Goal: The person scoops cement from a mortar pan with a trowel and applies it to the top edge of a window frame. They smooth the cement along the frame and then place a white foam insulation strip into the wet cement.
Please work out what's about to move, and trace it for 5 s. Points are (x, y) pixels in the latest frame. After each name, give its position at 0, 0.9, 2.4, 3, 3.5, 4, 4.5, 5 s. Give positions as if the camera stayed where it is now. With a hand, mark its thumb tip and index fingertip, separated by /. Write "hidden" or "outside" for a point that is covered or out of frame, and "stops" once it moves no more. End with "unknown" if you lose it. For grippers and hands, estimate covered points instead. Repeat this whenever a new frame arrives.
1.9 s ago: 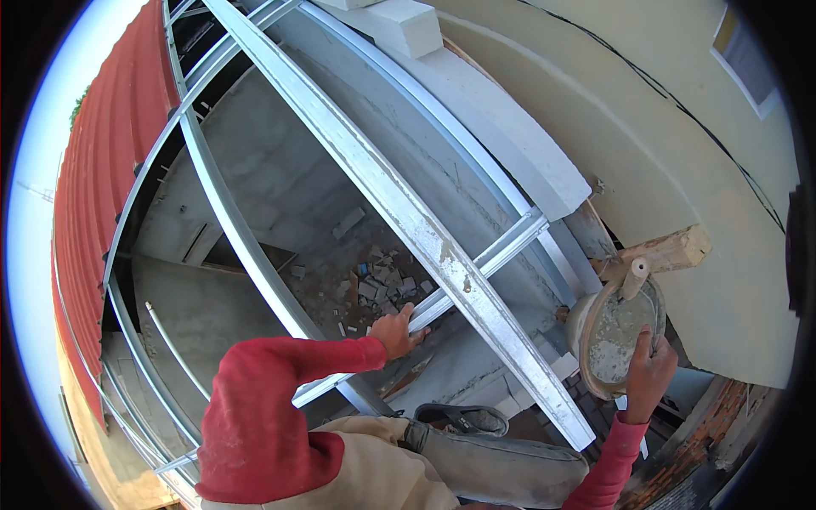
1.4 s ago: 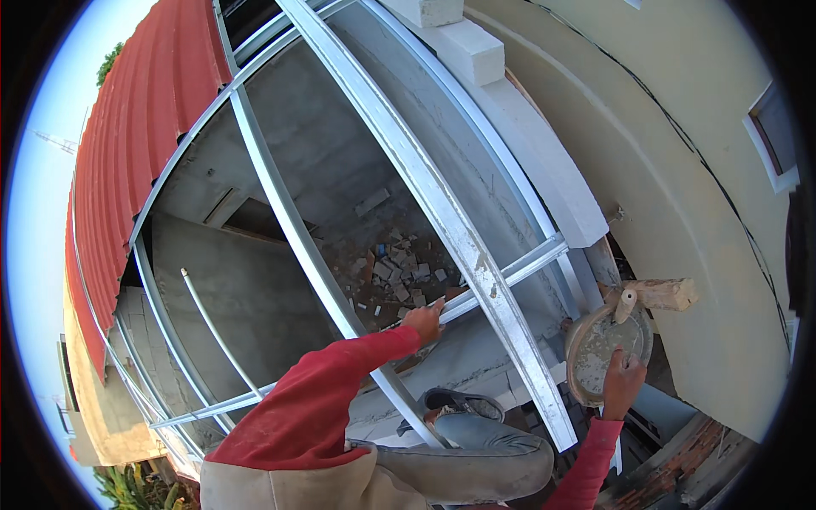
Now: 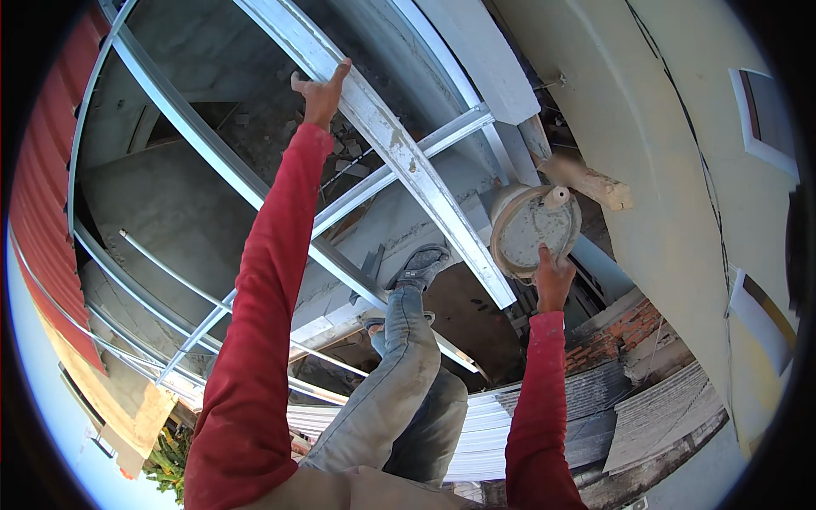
cement-caked mortar bucket with wire handle: (534, 231) (535, 228) (644, 114) (591, 35) outside hidden hidden hidden
wooden-handled trowel: (553, 201) hidden (634, 72) (550, 5) outside hidden hidden hidden
left hand: (345, 69)/(301, 80) (371, 79)/(336, 100) (300, 18)/(254, 48) (301, 29)/(252, 49) (280, 29)/(233, 51) unknown
right hand: (543, 245)/(536, 260) (545, 256)/(536, 271) (720, 161)/(726, 204) (669, 63)/(687, 117) outside/(641, 51) unknown

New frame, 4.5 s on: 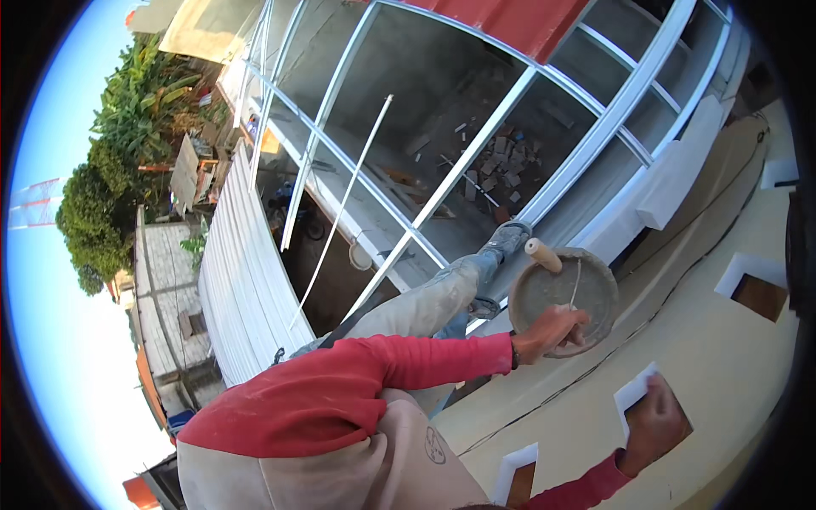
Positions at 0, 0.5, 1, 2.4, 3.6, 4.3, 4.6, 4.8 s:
cement-caked mortar bucket with wire handle: (564, 300) (534, 253) (552, 302) (717, 115) (676, 27) hidden hidden hidden
wooden-handled trowel: (547, 259) (512, 208) (505, 239) (678, 17) outside hidden hidden hidden
left hand: (582, 321)/(577, 334) (587, 255)/(582, 279) (551, 265)/(518, 284) (685, 30)/(665, 30) outside unknown

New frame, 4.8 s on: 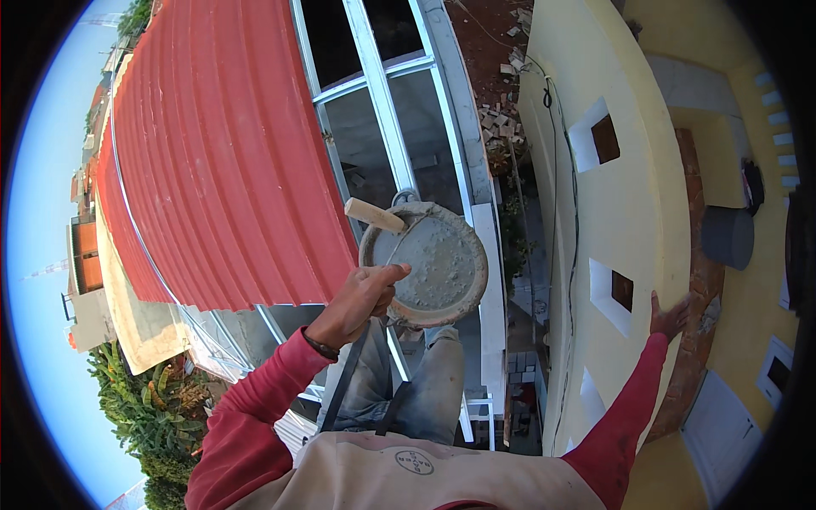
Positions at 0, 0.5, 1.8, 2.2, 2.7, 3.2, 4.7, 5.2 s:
cement-caked mortar bucket with wire handle: (423, 263) (410, 154) (431, 39) (434, 44) (428, 47) (430, 48) (436, 25) (437, 30)
wooden-handled trowel: (381, 218) (390, 112) (417, 10) (420, 12) (414, 20) (416, 19) (421, 2) (424, 8)
left hand: (401, 263)/(384, 287) (416, 148)/(395, 160) (421, 19)/(409, 24) (416, 18)/(409, 26) (413, 27)/(400, 43) (405, 24)/(393, 29) (423, 18)/(409, 22) (418, 19)/(405, 27)
right hand: (657, 293)/(691, 291) (654, 179)/(694, 177) (651, 192)/(687, 178) (651, 189)/(689, 176) (646, 208)/(682, 189) (645, 192)/(685, 177) (642, 169)/(683, 163) (642, 174)/(683, 168)

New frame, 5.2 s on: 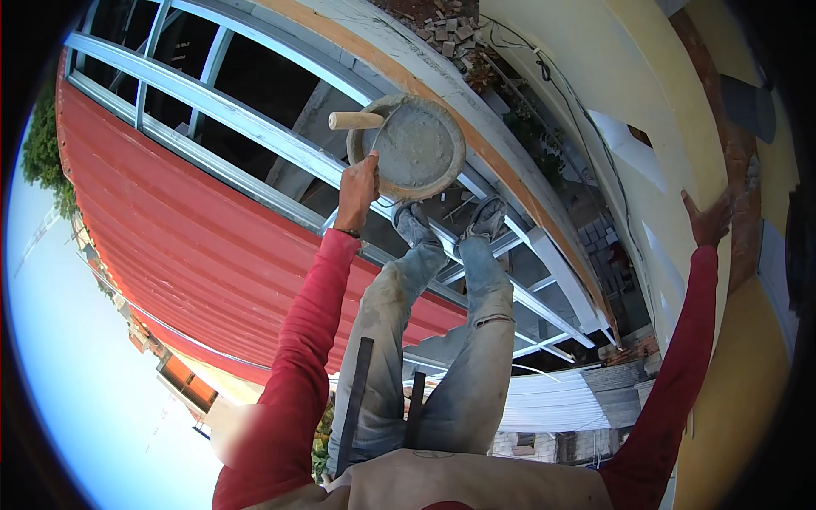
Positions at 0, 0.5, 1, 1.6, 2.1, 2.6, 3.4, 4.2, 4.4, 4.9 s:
cement-caked mortar bucket with wire handle: (408, 148) (407, 149) (415, 147) (406, 149) (352, 149) (252, 139) (136, 106) (126, 90) (126, 78) (122, 81)
wooden-handled trowel: (362, 121) (363, 124) (377, 125) (377, 123) (320, 121) (219, 131) (120, 90) (97, 84) (101, 69) (100, 73)
left hand: (374, 150)/(370, 178) (349, 146)/(360, 166) (363, 145)/(372, 161) (393, 155)/(406, 169) (354, 162)/(364, 182) (243, 172)/(255, 197) (114, 123)/(113, 144) (80, 114)/(86, 118) (87, 97)/(85, 108) (87, 104)/(84, 115)
right hand: (687, 191)/(729, 183) (681, 189)/(724, 179) (689, 201)/(732, 190) outside (604, 13)/outside (612, 27)/outside (611, 42)/(654, 8) (596, 36)/(623, 30) (609, 41)/(638, 41) (608, 51)/(635, 52)

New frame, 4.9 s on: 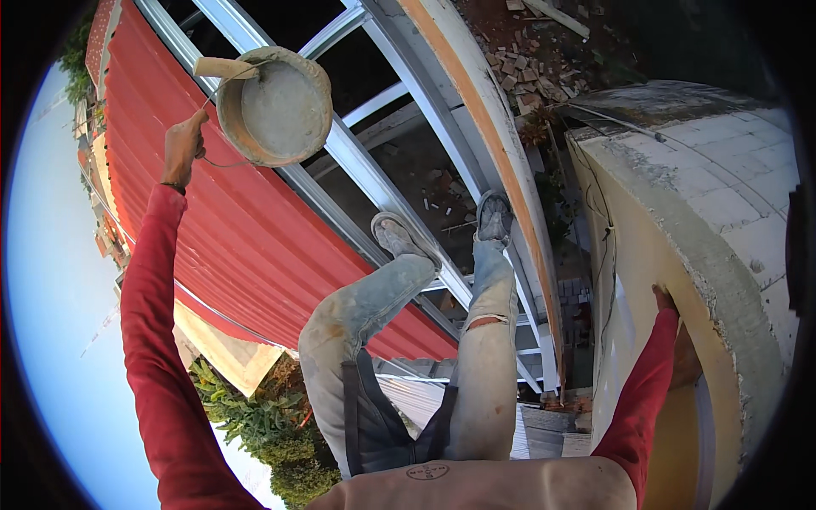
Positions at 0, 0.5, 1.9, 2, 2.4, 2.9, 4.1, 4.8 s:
cement-caked mortar bucket with wire handle: (274, 107) (281, 106) (203, 95) (204, 84) (227, 70) (251, 64) (268, 62) (262, 63)
wooden-handled trowel: (233, 69) (243, 71) (245, 54) (250, 56) (276, 59) (273, 57) outside outside
left hand: (205, 111)/(199, 129) (218, 98)/(212, 123) (181, 79)/(180, 97) (185, 80)/(180, 98) (206, 110)/(199, 117) (206, 97)/(239, 101) (208, 95)/(241, 96) (214, 89)/(244, 92)
right hand: (651, 284)/(667, 281) (666, 292)/(677, 302) (227, 42)/(255, 31) (238, 44)/(260, 31) (277, 47)/(292, 39) (268, 53)/(292, 47) (363, 9)/outside (365, 9)/outside

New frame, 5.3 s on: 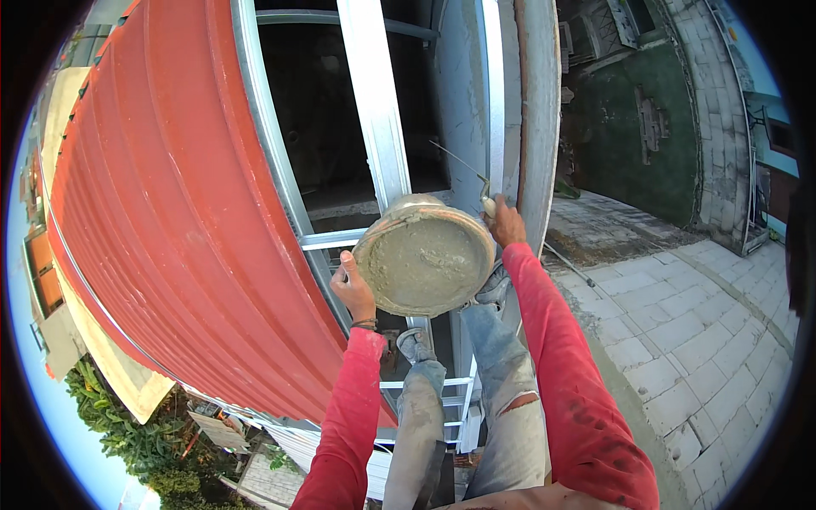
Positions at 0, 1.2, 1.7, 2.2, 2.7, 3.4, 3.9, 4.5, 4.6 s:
cement-caked mortar bucket with wire handle: (423, 258) (416, 241) (352, 41) (342, 51) (351, 49) (373, 35) (369, 52) (377, 36) (373, 36)
wooden-handled trowel: (482, 182) (532, 178) outside outside outside (438, 69) outside hidden hidden
left hand: (343, 254)/(363, 257) (339, 208)/(341, 243) (258, 17)/(257, 50) (249, 37)/(272, 68) (255, 35)/(278, 63) outside/(269, 48) (280, 7)/(281, 53) outside/(281, 45) outside/(278, 45)
right hand: (483, 215)/(497, 203) (495, 220)/(499, 236) outside (407, 13)/(432, 24) (423, 8)/(452, 27) (433, 70)/(449, 90) outside unknown

